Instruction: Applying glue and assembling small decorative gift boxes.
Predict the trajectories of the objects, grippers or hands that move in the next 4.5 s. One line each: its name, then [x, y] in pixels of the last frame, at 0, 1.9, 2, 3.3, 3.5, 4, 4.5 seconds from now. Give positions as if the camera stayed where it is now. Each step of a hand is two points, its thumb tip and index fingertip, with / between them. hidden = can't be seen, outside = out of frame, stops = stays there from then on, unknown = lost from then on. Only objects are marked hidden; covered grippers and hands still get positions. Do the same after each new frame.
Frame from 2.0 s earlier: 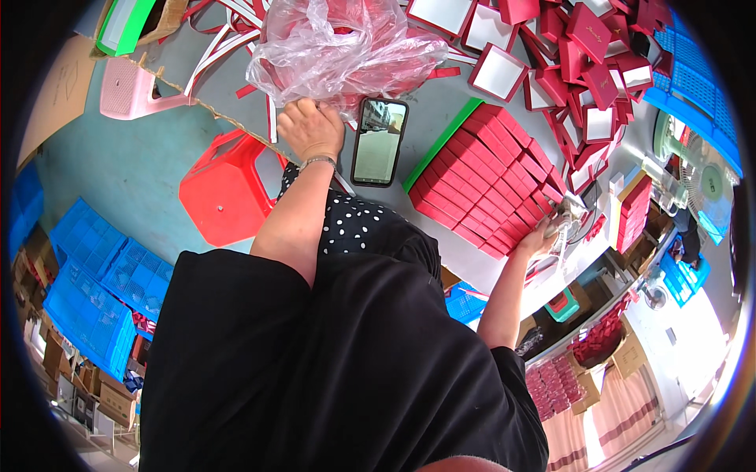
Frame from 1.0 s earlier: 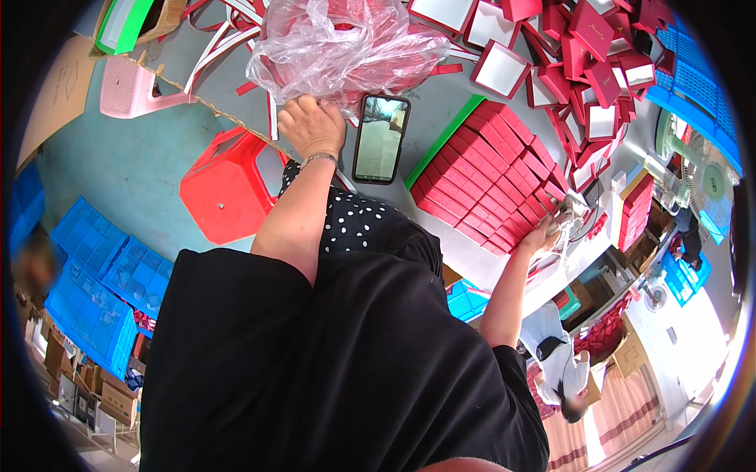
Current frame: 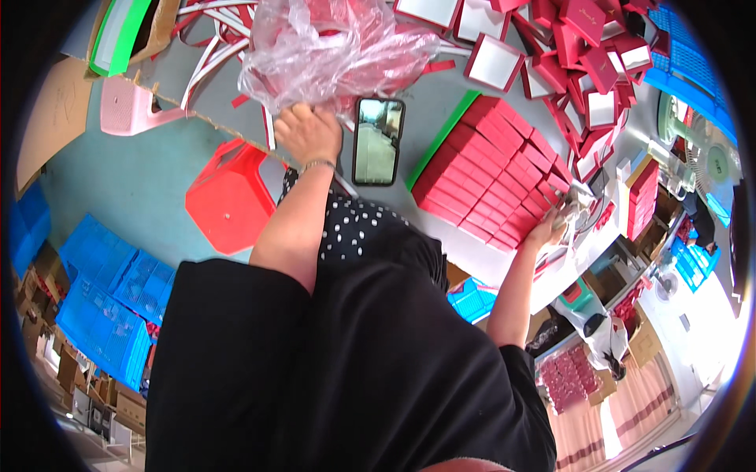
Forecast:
white hot glue gun: [571, 209] [581, 259] [581, 261] [509, 277] [504, 272] stops
left hand: [318, 112]/[305, 116] [252, 63]/[276, 83] [247, 57]/[272, 78] [480, 241]/[484, 233] stops
right hand: [552, 211]/[561, 211] [568, 256]/[571, 258] [567, 259]/[570, 260] [498, 292]/[500, 278] [493, 286]/[496, 271] [493, 281]/[488, 273] [495, 281]/[488, 280]

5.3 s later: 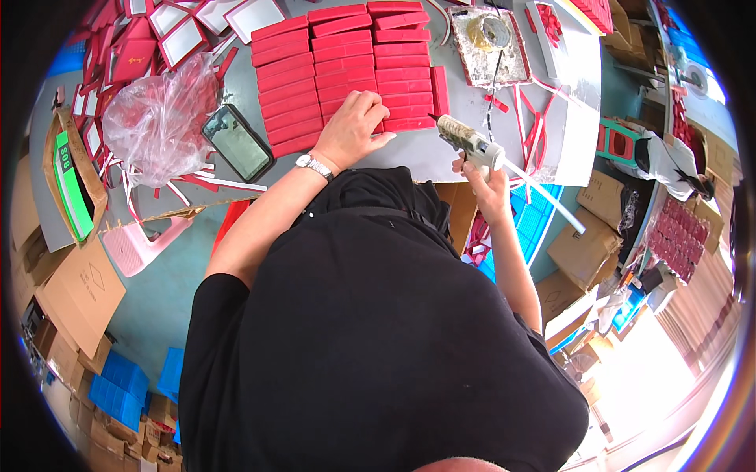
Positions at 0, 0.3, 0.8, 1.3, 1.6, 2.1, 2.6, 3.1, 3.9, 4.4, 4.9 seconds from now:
white hot glue gun: [470, 143] [450, 135] [442, 133] [450, 129] [450, 129] [450, 124] [446, 127] [450, 135] [439, 134] [440, 134] [458, 131]
right hand: [466, 164]/[464, 152] [451, 155]/[446, 146] [441, 153]/[441, 147] [451, 151]/[449, 147] [450, 152]/[449, 148] [447, 144]/[447, 141] [442, 149]/[443, 143] [448, 156]/[450, 149] [437, 157]/[438, 142] [439, 156]/[442, 143] [455, 154]/[458, 146]

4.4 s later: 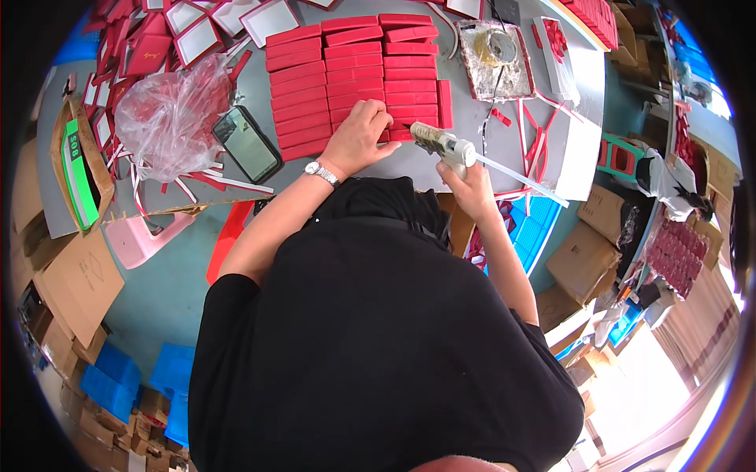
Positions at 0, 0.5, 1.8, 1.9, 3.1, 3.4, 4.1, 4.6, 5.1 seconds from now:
white hot glue gun: [443, 145] [460, 143] [452, 131] [457, 131] [449, 116] [462, 117] [443, 103] [449, 101] [461, 104]
left hand: [395, 145]/[387, 125] [394, 142]/[387, 123] [394, 141]/[387, 112] stops
right hand: [441, 167]/[444, 154] [456, 165]/[460, 157] [446, 151]/[450, 149] [451, 150]/[455, 149] [443, 135]/[446, 142] [455, 134]/[459, 146] [439, 125]/[441, 120] [443, 121]/[448, 127] [456, 124]/[463, 128]

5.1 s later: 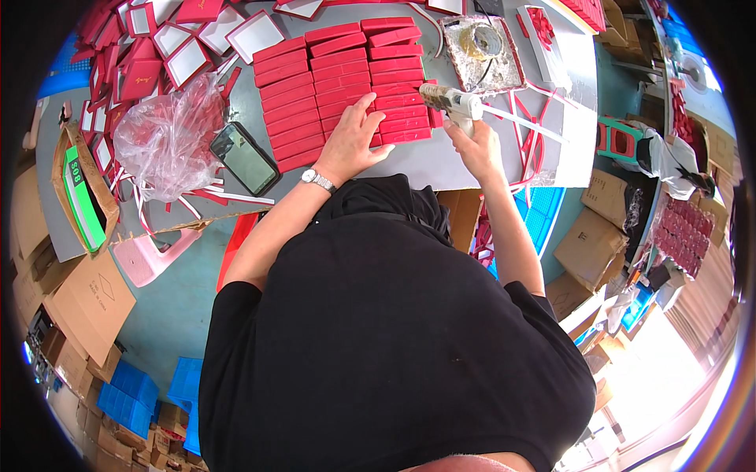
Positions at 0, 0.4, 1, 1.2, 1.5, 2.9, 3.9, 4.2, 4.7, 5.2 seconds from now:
white hot glue gun: [451, 103] [432, 92] [443, 89] [449, 89] [476, 75] [507, 43] [526, 57] stops
clear plastic bag of red ribbons: [169, 139] [169, 139] [169, 139] [169, 139] [169, 139] [178, 137] [165, 145] [153, 155] [174, 148] [175, 147]
left hand: [389, 147]/[383, 114] [390, 146]/[383, 114] [389, 147]/[383, 115] [391, 146]/[385, 114] [385, 146]/[378, 115] [171, 144]/[164, 137] [161, 136]/[159, 140] [138, 150]/[129, 149] [166, 159]/[161, 153] [170, 139]/[157, 133]
right hand: [447, 123]/[455, 127] [430, 114]/[432, 112] [436, 109]/[444, 111] [442, 111]/[450, 110] [465, 95]/[463, 101] [513, 43]/[511, 52] [536, 74]/[533, 79] [537, 78]/[533, 83] [535, 86]/[534, 89] [531, 89]/[531, 93]

